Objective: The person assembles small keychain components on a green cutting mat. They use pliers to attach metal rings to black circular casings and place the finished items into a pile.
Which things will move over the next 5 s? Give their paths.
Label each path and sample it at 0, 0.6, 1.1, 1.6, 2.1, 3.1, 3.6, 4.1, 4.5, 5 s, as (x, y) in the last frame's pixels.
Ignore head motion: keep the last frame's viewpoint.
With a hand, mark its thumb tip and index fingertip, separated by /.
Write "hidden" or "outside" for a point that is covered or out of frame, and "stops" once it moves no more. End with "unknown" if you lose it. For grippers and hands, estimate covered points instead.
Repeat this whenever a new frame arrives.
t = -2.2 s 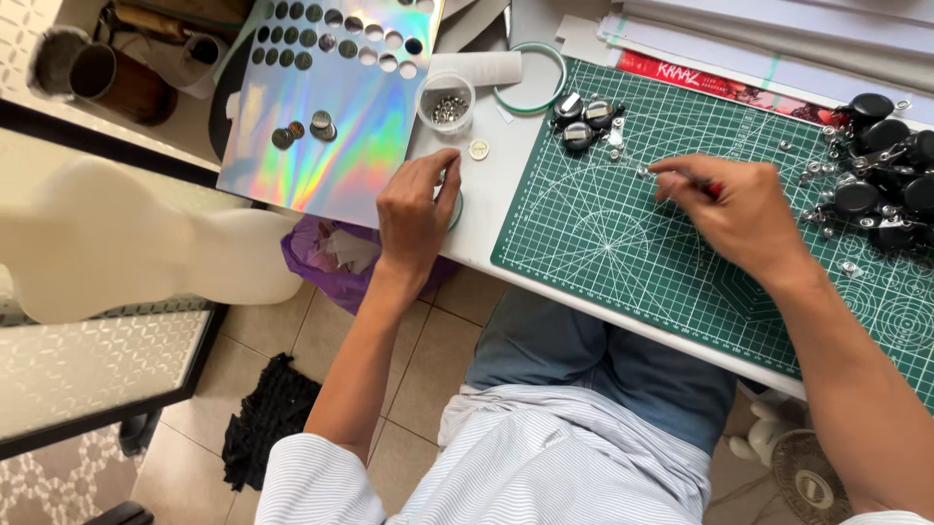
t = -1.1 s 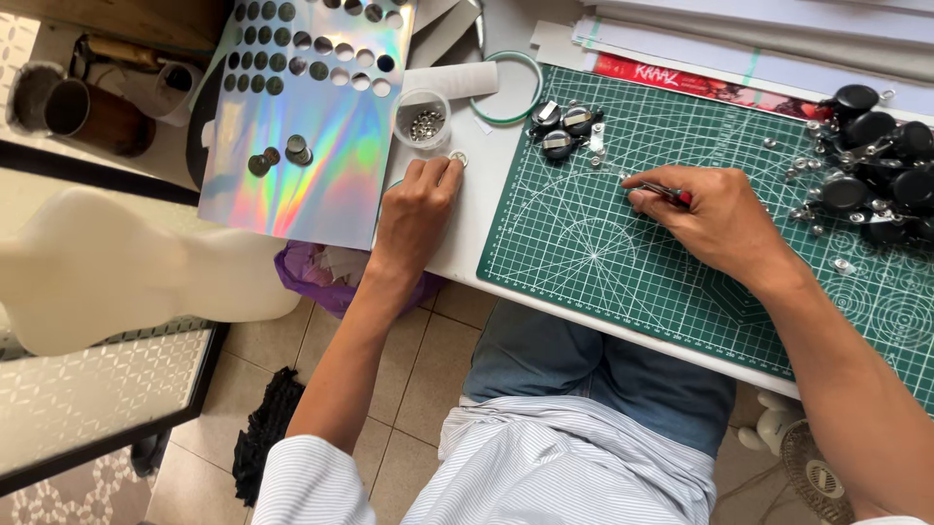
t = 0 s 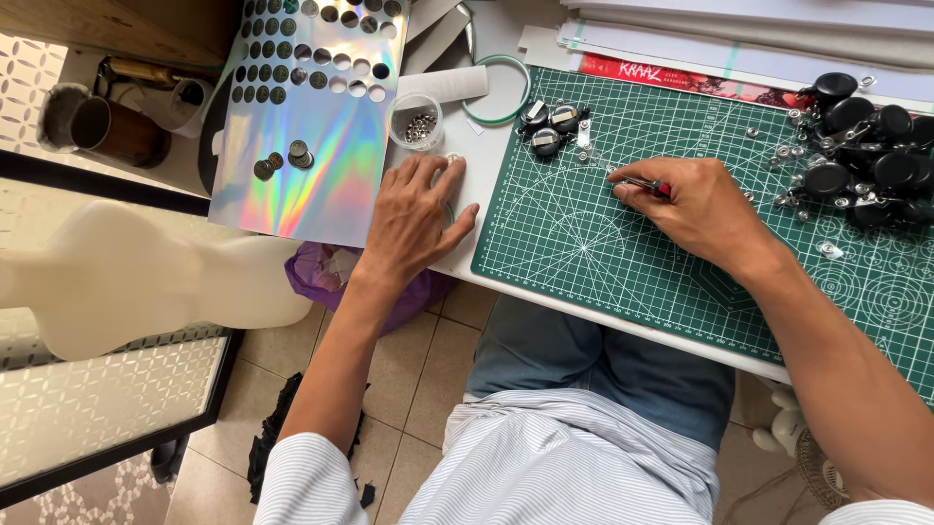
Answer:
small red-handled tool: (649, 185) (653, 179) (672, 163) (680, 155) (799, 111) (863, 100) (835, 116) (805, 114) (804, 124) (803, 125)
black round badge reel: (565, 118) (565, 118) (565, 118) (567, 117) (650, 80) (715, 79) (761, 53) (758, 68) stops
left hand: (471, 209)/(455, 164) (455, 180)/(453, 164) (465, 181)/(468, 159) (566, 132)/(564, 95) (651, 41)/(672, 64) (703, 60)/(757, 69) (744, 79)/(780, 24) (739, 107)/(767, 51) stops
right hand: (619, 195)/(613, 181) (622, 187)/(617, 171) (637, 162)/(633, 146) (648, 145)/(643, 142) (769, 72)/(761, 67) (884, 84)/(842, 49) (790, 105)/(841, 46) (762, 114)/(799, 53) (754, 118)/(789, 57) (753, 119)/(789, 56)

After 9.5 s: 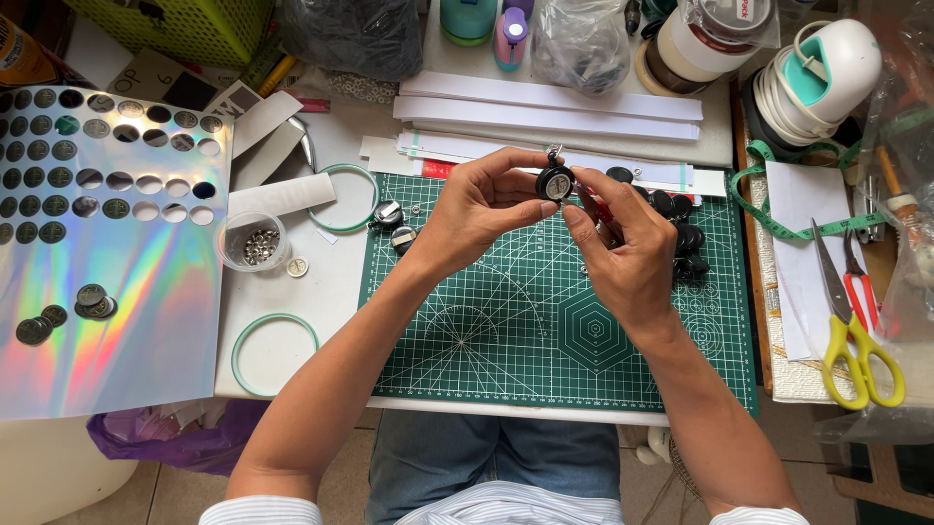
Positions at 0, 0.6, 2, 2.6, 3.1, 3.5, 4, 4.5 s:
small red-handled tool: (601, 216) (593, 215) (582, 218) (597, 236) (583, 239) (573, 253) (578, 245) (583, 235)
left hand: (549, 208)/(557, 166) (542, 205)/(547, 160) (534, 203)/(539, 166) (529, 198)/(536, 158) (538, 204)/(547, 163) (536, 214)/(543, 171) (539, 225)/(545, 175) (541, 222)/(548, 171)
right hand: (565, 209)/(575, 173) (556, 208)/(567, 172) (549, 213)/(557, 182) (551, 212)/(568, 180) (554, 208)/(563, 194) (551, 218)/(564, 210) (552, 219)/(561, 203) (553, 217)/(564, 201)

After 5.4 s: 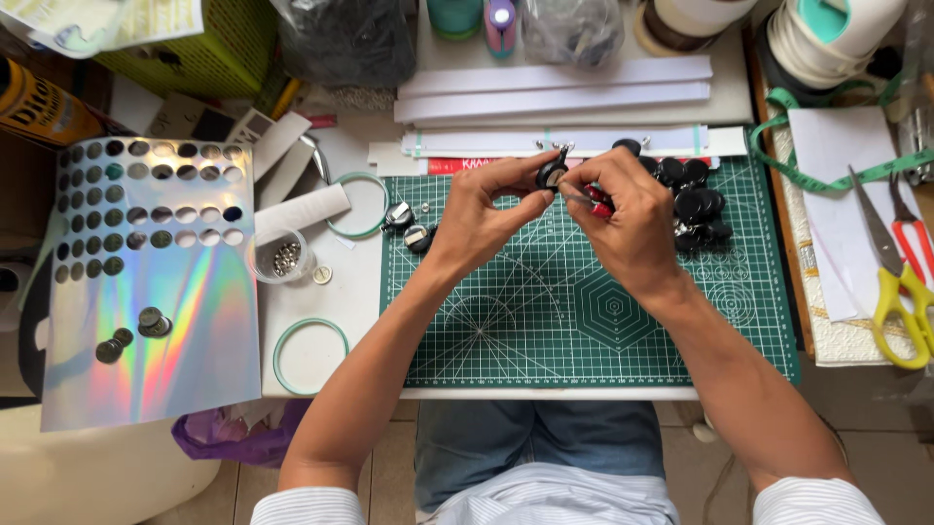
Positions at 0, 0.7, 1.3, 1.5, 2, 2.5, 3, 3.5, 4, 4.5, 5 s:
small red-handled tool: (593, 203) (592, 200) (594, 199) (592, 196) (601, 203) (598, 192) (600, 196) (634, 239) (593, 221) (601, 211) (603, 202)
left hand: (548, 199)/(557, 149) (547, 193)/(557, 152) (546, 192)/(558, 152) (544, 190)/(557, 150) (548, 194)/(560, 161) (549, 182)/(559, 153) (546, 183)/(556, 152) (540, 185)/(548, 156) (541, 180)/(551, 151) (549, 190)/(552, 148) (551, 193)/(554, 148)
right hand: (560, 189)/(571, 179) (556, 191)/(565, 180) (556, 188)/(563, 181) (555, 187)/(561, 180) (567, 187)/(573, 187) (558, 182)/(562, 178) (558, 186)/(563, 180) (565, 239)/(598, 174) (547, 195)/(553, 170) (561, 183)/(565, 169) (564, 182)/(566, 169)

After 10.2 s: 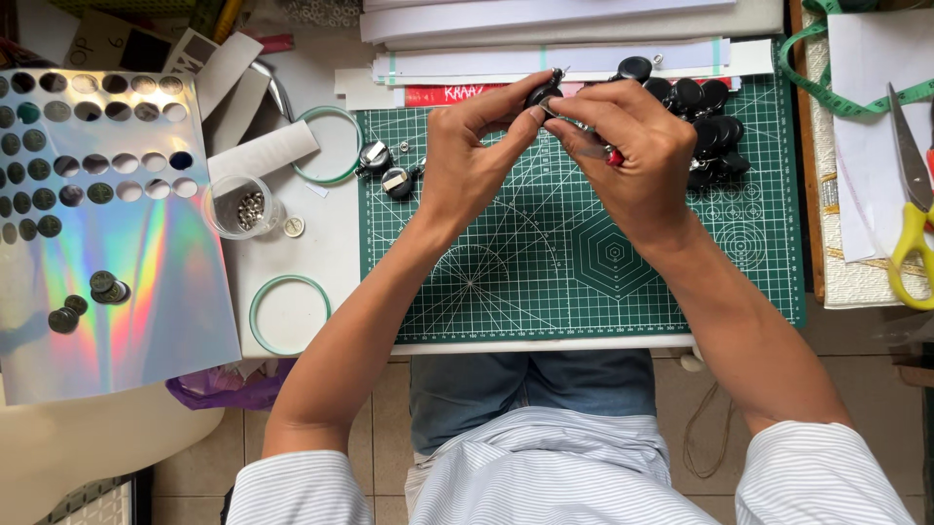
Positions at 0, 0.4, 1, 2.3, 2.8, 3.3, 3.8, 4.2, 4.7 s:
small red-handled tool: (606, 150) (604, 134) (609, 129) (618, 129) (622, 127) stops
right hand: (547, 122)/(557, 99) (558, 106)/(561, 89) (562, 101)/(565, 89) (568, 97)/(570, 91) (569, 98)/(574, 88) stops

